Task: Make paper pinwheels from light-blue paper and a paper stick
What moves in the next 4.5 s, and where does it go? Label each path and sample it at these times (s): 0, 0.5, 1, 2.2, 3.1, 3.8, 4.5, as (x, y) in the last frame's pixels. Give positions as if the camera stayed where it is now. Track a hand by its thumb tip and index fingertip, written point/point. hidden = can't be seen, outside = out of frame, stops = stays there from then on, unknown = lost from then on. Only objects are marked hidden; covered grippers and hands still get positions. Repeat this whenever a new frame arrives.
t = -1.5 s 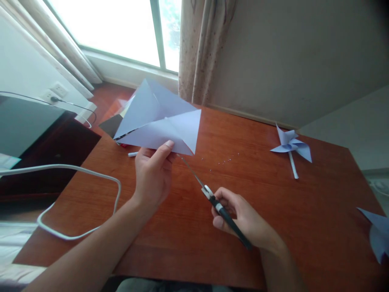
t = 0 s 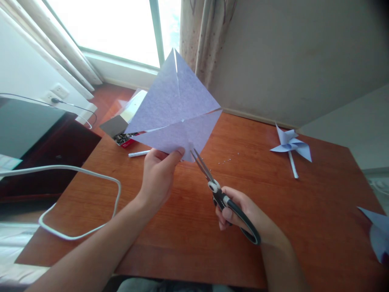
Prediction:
light-blue paper square with diagonal cuts: (180, 116) (180, 117) (178, 126) (170, 129) (175, 122) (192, 137) (195, 137)
left hand: (186, 151)/(182, 155) (187, 150)/(182, 153) (189, 149)/(183, 152) (184, 147)/(180, 148) (186, 148)/(180, 150) (201, 160)/(196, 160) (204, 162)/(200, 163)
right hand: (219, 214)/(221, 210) (220, 212)/(222, 209) (218, 210)/(221, 207) (216, 209)/(217, 206) (222, 210)/(223, 208) (219, 203)/(219, 204) (217, 201)/(217, 202)

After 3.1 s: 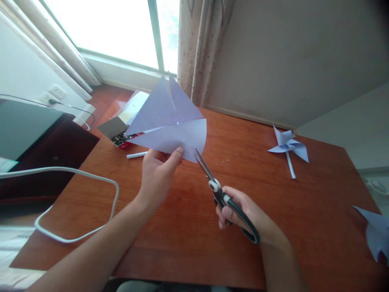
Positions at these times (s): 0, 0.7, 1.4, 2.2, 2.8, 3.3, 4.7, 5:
light-blue paper square with diagonal cuts: (173, 123) (190, 138) (194, 138) (195, 139) (193, 139) stops
left hand: (185, 149)/(179, 151) (199, 161)/(195, 161) (202, 163)/(198, 164) (204, 166)/(201, 173) (204, 166)/(200, 174) (204, 165)/(198, 174) stops
right hand: (220, 211)/(221, 208) (217, 204)/(217, 205) (215, 202)/(215, 203) (216, 201)/(215, 201) (216, 200)/(215, 200) (215, 198)/(216, 200) (214, 200)/(219, 202) (213, 201)/(219, 201)

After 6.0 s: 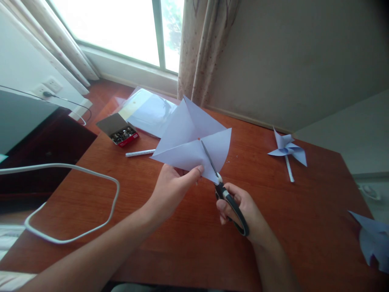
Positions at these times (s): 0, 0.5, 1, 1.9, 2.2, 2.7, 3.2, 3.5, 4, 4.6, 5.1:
light-blue paper square with diagonal cuts: (194, 139) (195, 138) (197, 138) (192, 144) (165, 136) (159, 131) (162, 135) (165, 137) (165, 137) (165, 137) (173, 140)
black-and-white handled scissors: (222, 187) (222, 187) (222, 187) (222, 190) (228, 192) (243, 170) (252, 175) (265, 177) (269, 179) (267, 178) (262, 177)
left hand: (206, 166)/(199, 177) (205, 167)/(200, 178) (205, 166)/(201, 177) (204, 166)/(199, 170) (188, 150)/(182, 152) (183, 147)/(177, 148) (187, 151)/(181, 149) (189, 152)/(184, 152) (189, 152)/(184, 152) (189, 152)/(184, 152) (195, 156)/(190, 157)
right hand: (211, 205)/(221, 203) (211, 205)/(221, 202) (211, 204)/(220, 202) (220, 207)/(218, 203) (224, 213)/(227, 202) (242, 189)/(242, 178) (253, 188)/(256, 181) (264, 189)/(269, 186) (267, 190)/(272, 189) (266, 190)/(272, 189) (262, 191)/(268, 189)

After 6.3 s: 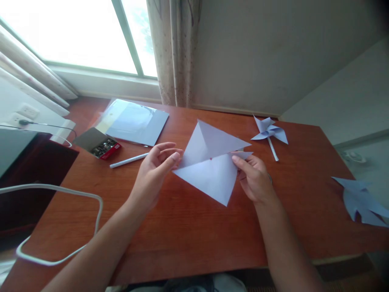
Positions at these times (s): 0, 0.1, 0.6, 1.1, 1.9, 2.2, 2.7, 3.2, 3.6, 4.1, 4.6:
light-blue paper square with diagonal cuts: (211, 161) (213, 169) (208, 205) (203, 202) (195, 210) (190, 210) (190, 212) (189, 211) (191, 212) (194, 214) (194, 214)
left hand: (180, 154)/(177, 146) (179, 153)/(174, 144) (202, 179)/(201, 171) (200, 177)/(198, 180) (198, 178)/(200, 177) (200, 182)/(202, 183) (201, 181)/(203, 186) (202, 182)/(205, 184) (205, 182)/(204, 185) stops
right hand: (232, 156)/(229, 155) (231, 159)/(227, 158) (215, 180)/(206, 179) (210, 174)/(208, 172) (204, 179)/(203, 178) (208, 175)/(205, 175) (207, 181)/(201, 180) (205, 179)/(204, 177) (204, 178)/(203, 177) (205, 178)/(205, 176) (204, 177)/(203, 178)

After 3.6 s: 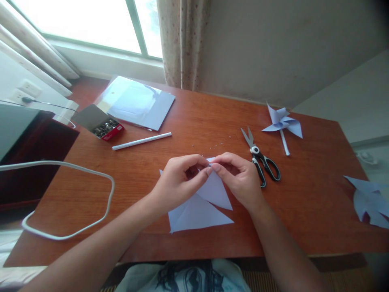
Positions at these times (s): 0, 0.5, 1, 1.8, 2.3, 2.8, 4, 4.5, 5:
left hand: (212, 170)/(210, 174) (214, 169)/(210, 174) (216, 170)/(211, 173) (214, 170)/(210, 174) (212, 168)/(209, 173) (208, 170)/(208, 175) (206, 168)/(208, 170) (204, 165)/(204, 167) (207, 166)/(208, 168)

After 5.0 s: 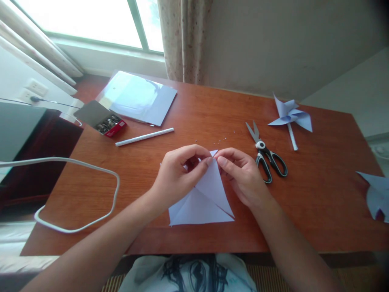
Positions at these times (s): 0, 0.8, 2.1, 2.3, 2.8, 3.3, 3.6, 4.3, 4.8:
black-and-white handled scissors: (263, 150) (263, 150) (263, 150) (263, 150) (263, 150) (263, 150) (263, 150) (262, 151) (268, 141)
right hand: (218, 159)/(217, 160) (213, 164)/(217, 166) (214, 164)/(218, 164) (215, 164)/(217, 166) (215, 163)/(216, 165) (215, 164)/(215, 167) (233, 157)/(231, 156) (262, 162)/(269, 150) (265, 152)/(265, 139)

